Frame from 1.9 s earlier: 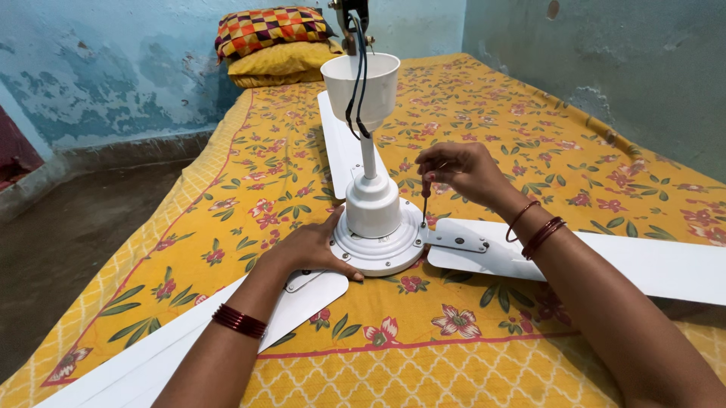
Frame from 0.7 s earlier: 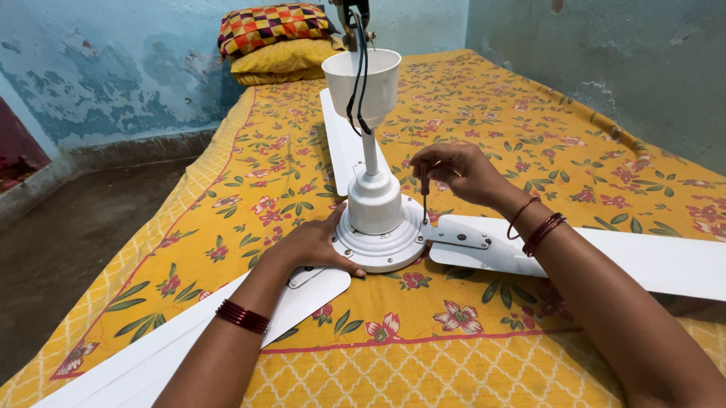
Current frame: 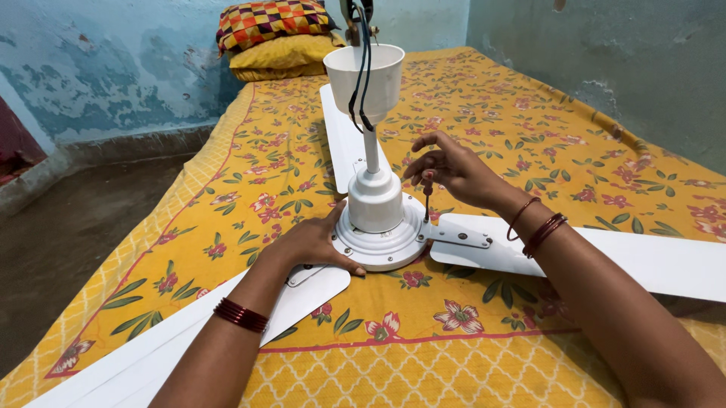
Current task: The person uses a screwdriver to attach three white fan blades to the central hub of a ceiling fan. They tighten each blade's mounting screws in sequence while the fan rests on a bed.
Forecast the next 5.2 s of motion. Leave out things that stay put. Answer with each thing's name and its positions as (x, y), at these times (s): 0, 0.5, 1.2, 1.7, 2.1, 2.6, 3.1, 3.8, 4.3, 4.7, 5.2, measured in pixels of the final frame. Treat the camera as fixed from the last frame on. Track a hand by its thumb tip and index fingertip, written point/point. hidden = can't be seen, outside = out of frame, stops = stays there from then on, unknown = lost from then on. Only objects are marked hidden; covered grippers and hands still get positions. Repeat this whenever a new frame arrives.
left hand: (357, 276)/(342, 199) (356, 279)/(338, 203) (358, 266)/(335, 208) (358, 268)/(335, 209) (358, 269)/(335, 209) (359, 270)/(336, 209) (358, 271)/(336, 210) (356, 267)/(335, 207) (416, 219)/(407, 213) (428, 171)/(434, 157) (442, 176)/(426, 169)
right hand: (427, 171)/(417, 156) (438, 168)/(431, 165) (434, 170)/(421, 156) (433, 173)/(422, 157) (425, 179)/(421, 162) (427, 176)/(417, 163) (434, 170)/(433, 149) (432, 191)/(431, 184) (428, 194)/(423, 187) (427, 194)/(420, 188) (423, 207)/(419, 205)

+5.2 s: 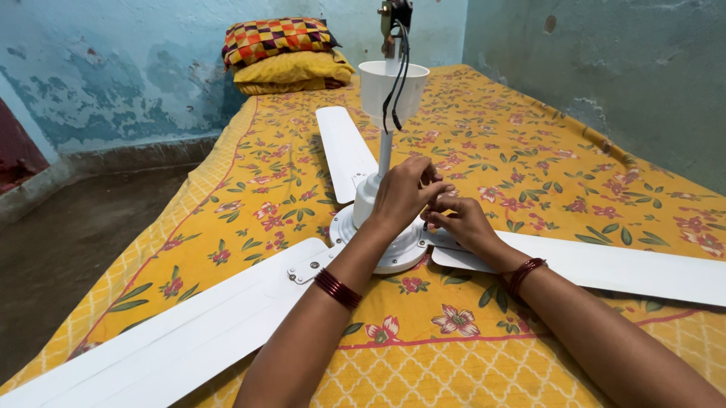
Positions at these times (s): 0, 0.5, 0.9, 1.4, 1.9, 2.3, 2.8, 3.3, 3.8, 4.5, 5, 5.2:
small screwdriver with dark red handle: (429, 198) (428, 199) (430, 199) (429, 198) (429, 199) (430, 201) (430, 201) (419, 198) (336, 203) hidden hidden hidden
left hand: (448, 185)/(433, 178) (447, 186)/(427, 182) (434, 179)/(438, 170) (440, 176)/(437, 174) (441, 181)/(440, 179) (447, 188)/(439, 168) (447, 190)/(430, 184) (431, 174)/(416, 173) (348, 166)/(358, 166) (389, 190)/(381, 176) (388, 216)/(356, 185) (383, 257)/(344, 227)
right hand: (428, 215)/(423, 213) (425, 219)/(422, 219) (426, 219)/(423, 218) (424, 222)/(421, 218) (425, 222)/(422, 219) (426, 224)/(424, 222) (425, 230)/(426, 224) (429, 228)/(425, 223) (430, 230)/(424, 225) (430, 227)/(425, 223) (425, 229)/(426, 225) (423, 227)/(428, 225)

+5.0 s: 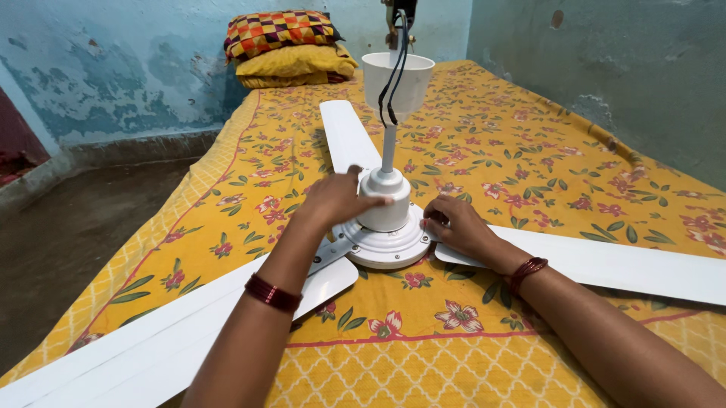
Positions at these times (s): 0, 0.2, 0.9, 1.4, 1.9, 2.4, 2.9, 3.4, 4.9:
left hand: (389, 210)/(357, 179) (384, 251)/(345, 220) (389, 251)/(343, 227) stops

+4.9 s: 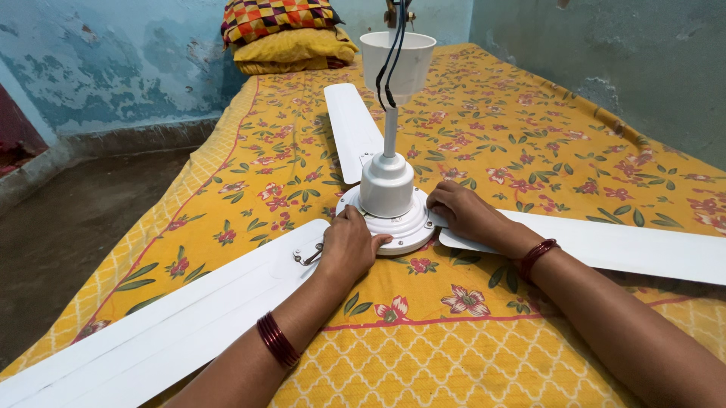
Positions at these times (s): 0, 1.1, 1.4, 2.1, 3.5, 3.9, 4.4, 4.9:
small metal screw: hidden (431, 199) (391, 264) (380, 293) stops
left hand: (390, 237)/(347, 218) (391, 238)/(347, 223) (390, 235)/(353, 223) (390, 238)/(350, 224) (440, 183)/(442, 169) (434, 181)/(436, 160) (435, 186)/(438, 165) (437, 176)/(440, 156)
right hand: (437, 210)/(431, 207) (434, 199)/(429, 193) (397, 265)/(392, 263) (407, 241)/(396, 251) (433, 211)/(426, 204) (435, 197)/(427, 192) (434, 197)/(429, 195) (433, 196)/(427, 200)

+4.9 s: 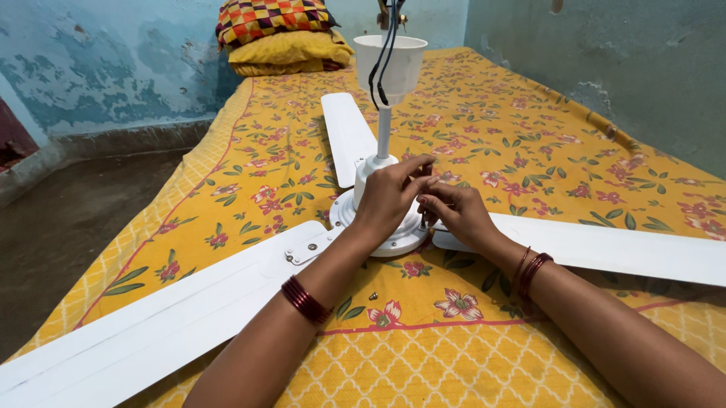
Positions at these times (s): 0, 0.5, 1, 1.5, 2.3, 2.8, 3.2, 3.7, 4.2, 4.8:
small screwdriver with dark red handle: (425, 193) (418, 192) (419, 192) (423, 195) (423, 195) (427, 194) (428, 192) (426, 204) (421, 215) hidden
left hand: (429, 177)/(432, 157) (418, 168)/(419, 168) (426, 169)/(432, 168) (434, 177)/(439, 174) (435, 176)/(436, 175) (433, 177)/(434, 168) (402, 164)/(382, 155) (410, 192)/(367, 155) (398, 155)/(374, 138) (386, 139)/(395, 152)
right hand: (425, 197)/(419, 201) (430, 217)/(432, 192) (463, 267)/(442, 207) (460, 264)/(438, 207) (459, 264)/(437, 208) (426, 189)/(424, 148) (424, 150)/(410, 162) (439, 134)/(432, 160) (428, 140)/(422, 167) (420, 145)/(420, 172)

